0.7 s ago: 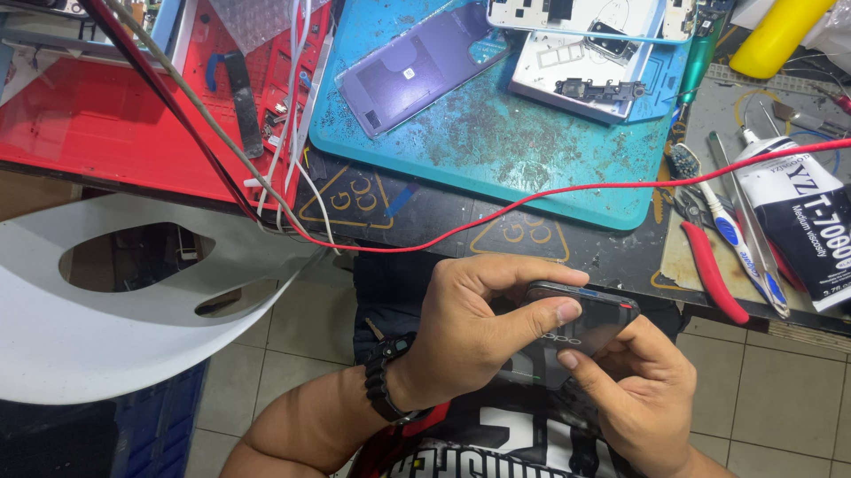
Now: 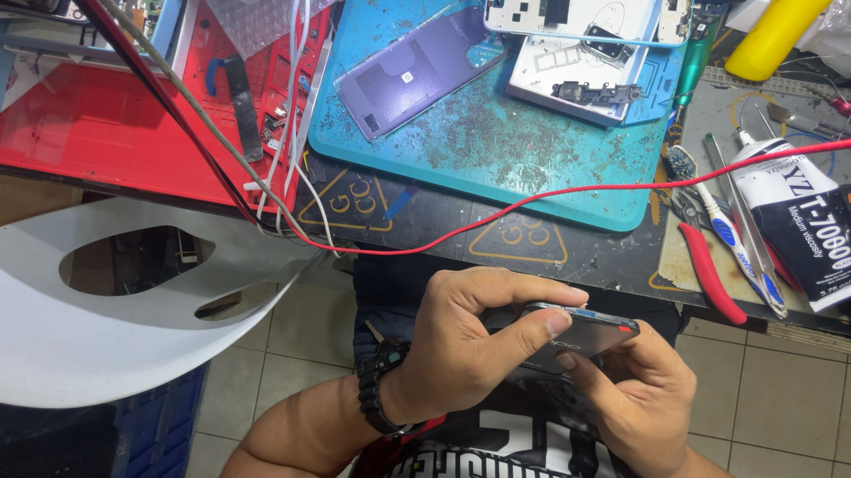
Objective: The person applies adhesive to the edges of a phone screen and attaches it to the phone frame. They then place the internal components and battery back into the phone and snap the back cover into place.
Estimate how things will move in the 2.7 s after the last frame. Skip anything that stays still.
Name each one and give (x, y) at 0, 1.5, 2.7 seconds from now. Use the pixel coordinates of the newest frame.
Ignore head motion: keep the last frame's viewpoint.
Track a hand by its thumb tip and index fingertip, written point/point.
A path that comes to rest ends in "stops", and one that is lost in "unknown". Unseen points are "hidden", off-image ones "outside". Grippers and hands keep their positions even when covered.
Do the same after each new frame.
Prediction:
black Oppo smartphone: (569, 343) (595, 314) (627, 299)
left hand: (560, 320)/(575, 300) (564, 301)/(563, 289) (535, 310)/(568, 301)
right hand: (568, 361)/(580, 331) (612, 325)/(616, 294) (645, 297)/(639, 266)

